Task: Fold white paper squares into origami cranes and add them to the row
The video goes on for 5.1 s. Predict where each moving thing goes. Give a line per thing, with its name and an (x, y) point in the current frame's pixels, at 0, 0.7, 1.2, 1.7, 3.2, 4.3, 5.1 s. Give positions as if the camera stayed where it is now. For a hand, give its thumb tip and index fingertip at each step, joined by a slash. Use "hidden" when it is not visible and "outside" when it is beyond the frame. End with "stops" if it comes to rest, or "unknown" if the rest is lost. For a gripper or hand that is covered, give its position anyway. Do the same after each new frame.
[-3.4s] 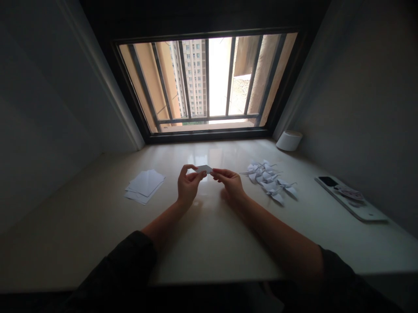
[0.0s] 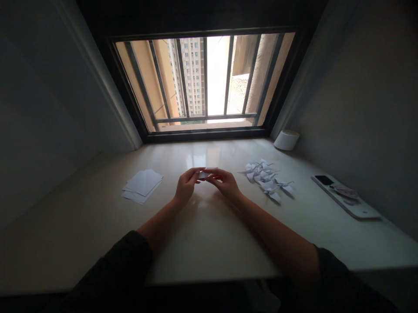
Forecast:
partly folded white paper crane: (203, 175) (208, 172) (209, 172) stops
right hand: (207, 178)/(204, 171) (209, 177)/(208, 173) (210, 174)/(209, 173) (211, 173)/(212, 172) stops

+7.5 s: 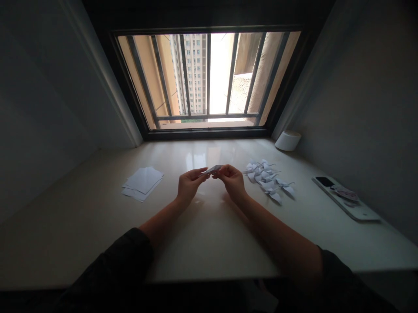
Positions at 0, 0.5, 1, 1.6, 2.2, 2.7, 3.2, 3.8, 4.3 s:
left hand: (209, 175)/(207, 168) (208, 175)/(207, 169) (210, 176)/(207, 168) (209, 175)/(209, 171) (211, 176)/(211, 173) (212, 176)/(211, 173) (213, 178)/(212, 170) (206, 173)/(208, 176) (209, 176)/(209, 173)
right hand: (215, 172)/(221, 173) (216, 171)/(221, 173) (216, 170)/(223, 175) (217, 170)/(223, 175) (215, 172)/(227, 169) (217, 170)/(230, 170) (218, 169)/(227, 167) (210, 176)/(213, 167) (212, 173)/(211, 169)

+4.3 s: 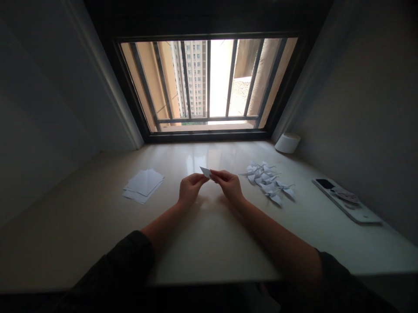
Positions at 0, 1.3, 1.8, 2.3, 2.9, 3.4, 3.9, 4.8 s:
left hand: (209, 179)/(209, 176) (207, 177)/(207, 176) (207, 176)/(208, 174) (208, 178)/(209, 173) (209, 179)/(209, 174) (208, 179)/(207, 174) (207, 178)/(207, 176) (209, 179)/(202, 166)

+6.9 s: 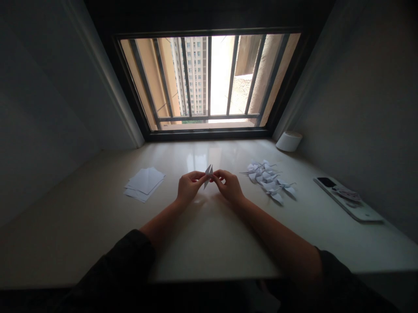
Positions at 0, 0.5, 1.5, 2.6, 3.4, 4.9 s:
partly folded white paper crane: (208, 175) (208, 177) (213, 182) (205, 173) (204, 175) (208, 178)
left hand: (209, 177)/(208, 176) (211, 179)/(211, 178) (215, 183)/(217, 183) (204, 172)/(206, 173) (202, 170)/(204, 172) (206, 172)/(210, 177)
right hand: (212, 175)/(211, 180) (212, 175)/(211, 176) (215, 172)/(214, 176) (208, 179)/(207, 179) (208, 181)/(209, 175) (209, 183)/(207, 178)

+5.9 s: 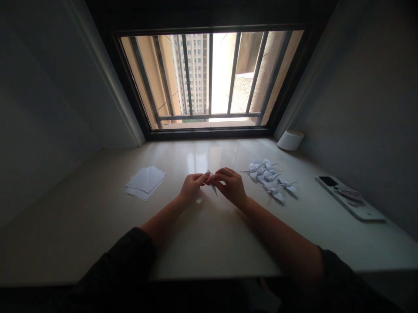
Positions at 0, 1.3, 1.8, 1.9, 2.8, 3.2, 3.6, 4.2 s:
left hand: (209, 173)/(212, 182) (208, 172)/(210, 174) (209, 173)/(210, 172) (209, 172)/(209, 173) (207, 171)/(208, 172) (207, 171)/(207, 176) (208, 172)/(209, 174) (206, 170)/(209, 173)
right hand: (210, 181)/(209, 182) (211, 177)/(212, 174) (211, 179)/(211, 175) (210, 180)/(210, 176) (210, 179)/(210, 174) (208, 180)/(208, 174) (209, 180)/(209, 181) (214, 175)/(212, 172)

